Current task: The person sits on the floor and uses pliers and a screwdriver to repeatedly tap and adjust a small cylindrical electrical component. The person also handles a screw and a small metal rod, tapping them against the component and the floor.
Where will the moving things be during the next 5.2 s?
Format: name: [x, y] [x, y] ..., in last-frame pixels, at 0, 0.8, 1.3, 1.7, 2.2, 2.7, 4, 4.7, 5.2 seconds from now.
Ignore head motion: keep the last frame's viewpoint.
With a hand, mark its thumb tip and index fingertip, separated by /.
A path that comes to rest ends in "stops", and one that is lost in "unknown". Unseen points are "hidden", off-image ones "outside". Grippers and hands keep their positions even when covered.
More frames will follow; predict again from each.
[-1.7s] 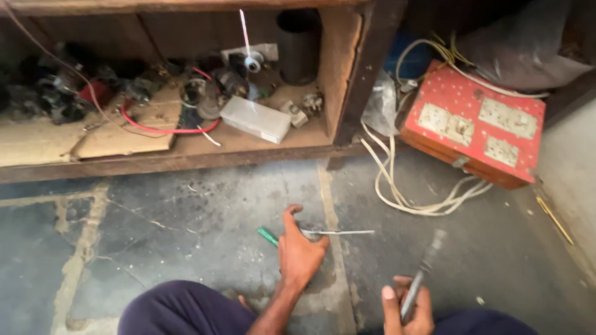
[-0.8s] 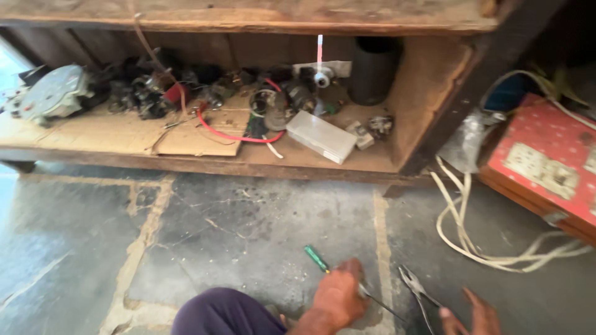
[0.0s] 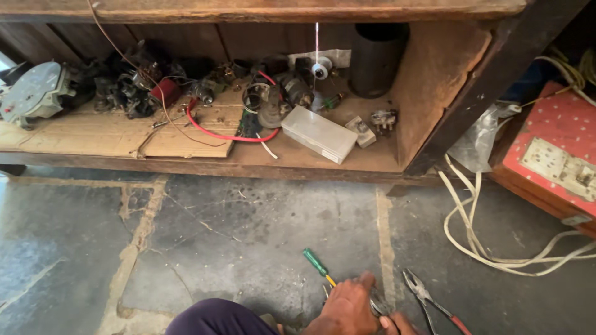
red-handled pliers: [425, 296] [425, 296] [425, 296] [425, 296] [425, 296] [425, 296] [425, 296] [409, 297] [420, 318]
silver cylindrical motor: [376, 303] [380, 310] [373, 300] [368, 276] [375, 303] [367, 304] [376, 312] [377, 325] [379, 321]
thin metal rod: [384, 314] [388, 317] [401, 307] [410, 300] [409, 304] [408, 309] [392, 317] hidden hidden
left hand: [376, 314]/[368, 284] [387, 331]/[382, 297] [378, 319]/[383, 294] [390, 304]/[378, 278] outside/[387, 294] [376, 323]/[369, 284] [378, 324]/[382, 296] [384, 319]/[387, 311] [386, 314]/[383, 307]
right hand: [381, 308]/[389, 319] [392, 323]/[397, 325] [422, 320]/[430, 326] [411, 320]/[417, 320] outside/[404, 334] [419, 327]/[422, 318] outside/[401, 330] outside/[423, 298] [420, 314]/[410, 313]

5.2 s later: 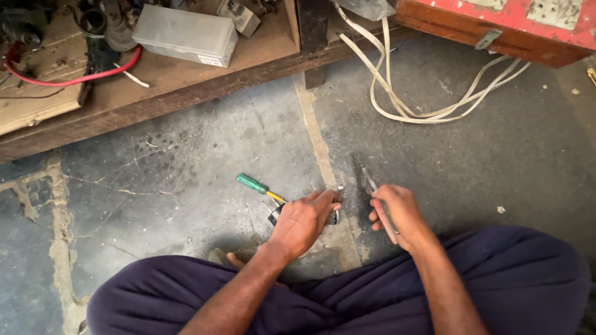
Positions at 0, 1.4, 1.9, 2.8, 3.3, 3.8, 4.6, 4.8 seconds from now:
red-handled pliers: [376, 195] [393, 245] [425, 256] [420, 217] [432, 216] [464, 221] [448, 211] [390, 207]
thin metal rod: hidden hidden hidden [381, 172] [366, 187] [366, 187] hidden hidden
black cylinder with two prongs: [277, 215] [277, 215] [277, 215] [293, 203] [299, 204] [266, 204] stops
left hand: [337, 206]/[334, 200] [324, 217]/[341, 204] [321, 217]/[337, 203] [362, 184]/[360, 177] [355, 193]/[354, 185] [353, 198]/[353, 189] [351, 195]/[352, 187] [350, 195]/[351, 184]
right hand: [377, 191]/[370, 194] [395, 259]/[412, 224] [399, 255]/[429, 223] [397, 241]/[425, 209] [412, 238]/[449, 205] [426, 246]/[480, 211] [424, 237]/[472, 199] [394, 231]/[422, 187]

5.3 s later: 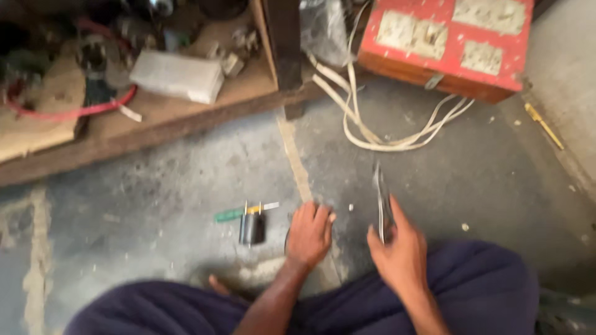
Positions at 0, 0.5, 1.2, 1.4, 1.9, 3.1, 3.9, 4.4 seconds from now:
red-handled pliers: [383, 200] [354, 215] [354, 215] [354, 215] [354, 215] [390, 219] [384, 224] [393, 224]
silver cylindrical motor: hidden [323, 234] [320, 227] [335, 236] [339, 235] hidden hidden hidden
thin metal rod: hidden [338, 237] [337, 230] [352, 237] [363, 232] [360, 212] [352, 206] [355, 208]
left hand: [333, 219]/[330, 212] [312, 248]/[321, 213] [335, 237]/[319, 212] [340, 249]/[336, 219] [345, 246]/[339, 217] [342, 219]/[348, 209] [337, 220]/[343, 207] [338, 218]/[343, 207]
right hand: [370, 230]/[389, 196] [353, 230]/[354, 224] [351, 246]/[348, 236] [363, 238]/[358, 234] [367, 229]/[362, 226] [386, 233]/[384, 227] [388, 248]/[408, 218] [392, 257]/[413, 221]

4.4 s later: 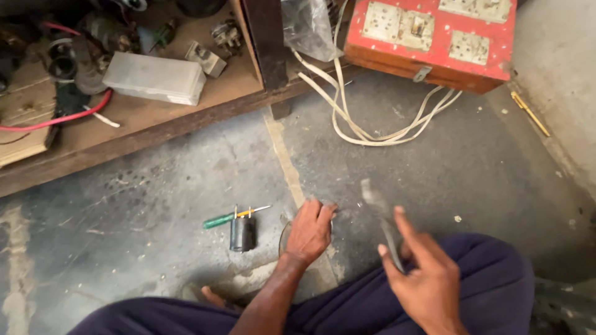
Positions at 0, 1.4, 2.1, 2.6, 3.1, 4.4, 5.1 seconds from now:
red-handled pliers: [386, 221] [379, 195] [361, 196] stops
silver cylindrical motor: hidden hidden [315, 239] [302, 247] [299, 229] [299, 224] [309, 264]
thin metal rod: [346, 207] [343, 211] [331, 247] [324, 251] [321, 236] [362, 214] [342, 247]
left hand: [330, 218]/[334, 207] [331, 224]/[329, 215] [328, 249]/[310, 221] [325, 266]/[315, 241] [307, 238]/[297, 214] [310, 217]/[313, 212] [305, 295]/[327, 263]
right hand: [386, 254]/[405, 218] [371, 226]/[385, 195] [335, 261]/[344, 251] [338, 257]/[340, 255] [329, 246]/[338, 245] [359, 225]/[367, 226] [345, 252]/[343, 240]

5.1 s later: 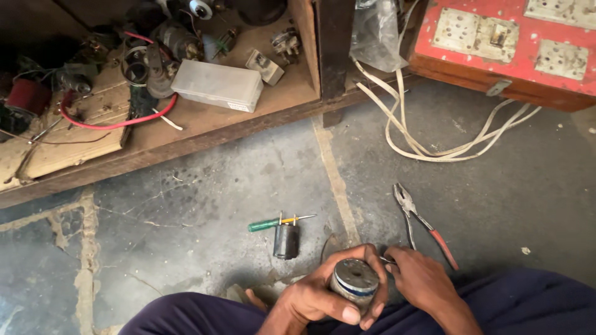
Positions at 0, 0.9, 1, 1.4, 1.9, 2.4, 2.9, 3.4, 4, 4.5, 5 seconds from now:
silver cylindrical motor: [354, 283] [351, 245] [350, 242] [360, 231] [364, 239] [358, 236] [358, 240] [362, 237] [360, 241] stops
thin metal rod: [386, 261] [389, 231] [406, 227] [427, 222] [419, 229] [431, 223] [424, 232] [400, 239] [393, 245] [399, 236] [406, 234]
left hand: [349, 317]/[373, 284] [381, 264]/[359, 230] [378, 258]/[354, 225] [374, 246]/[351, 207] [381, 257]/[365, 222] [374, 255]/[352, 220] [375, 255]/[358, 221] [382, 257]/[356, 212] [378, 265]/[348, 201] [378, 267]/[342, 199] [371, 257]/[352, 199]
right hand: [389, 267]/[388, 253] [395, 234]/[397, 226] [401, 230]/[402, 222] [459, 222]/[451, 219] [425, 222]/[426, 219] [435, 219]/[434, 216] [428, 224]/[428, 221] [415, 239]/[413, 235] [398, 243]/[395, 238] [414, 244]/[404, 242] [428, 225]/[423, 224]

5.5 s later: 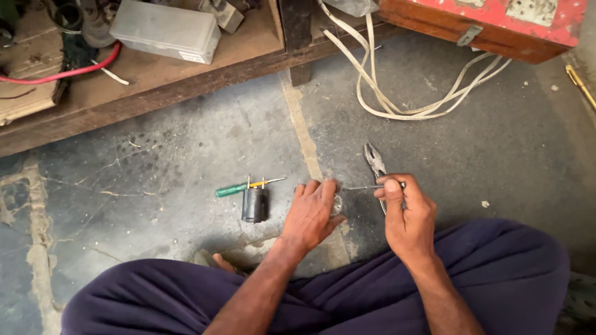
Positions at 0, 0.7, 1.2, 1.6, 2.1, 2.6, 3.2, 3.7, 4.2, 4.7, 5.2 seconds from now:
red-handled pliers: [378, 167] [380, 173] [373, 226] [356, 230] [368, 242] [382, 239] [428, 241] [421, 241] [437, 254] [413, 246] [376, 243]
silver cylindrical motor: [335, 204] [330, 194] [337, 191] [338, 196] [338, 199] [339, 202] [337, 195] [337, 199] [341, 201] stops
thin metal rod: [368, 187] [361, 174] [360, 145] stops
left hand: [343, 221]/[335, 189] [340, 216]/[326, 181] [339, 210]/[333, 177] [340, 214]/[337, 184] [339, 216]/[335, 186] [339, 220]/[335, 187] [339, 215]/[332, 182] [338, 218]/[334, 188] stops
right hand: [390, 181]/[385, 181] [374, 218]/[400, 181] [392, 237]/[374, 252] [356, 252]/[355, 265] [369, 256]/[360, 266] [384, 266]/[369, 261] [415, 279]/[406, 245] [403, 254]/[379, 239] [400, 259]/[388, 247] [390, 252]/[376, 256] [364, 260]/[355, 276]

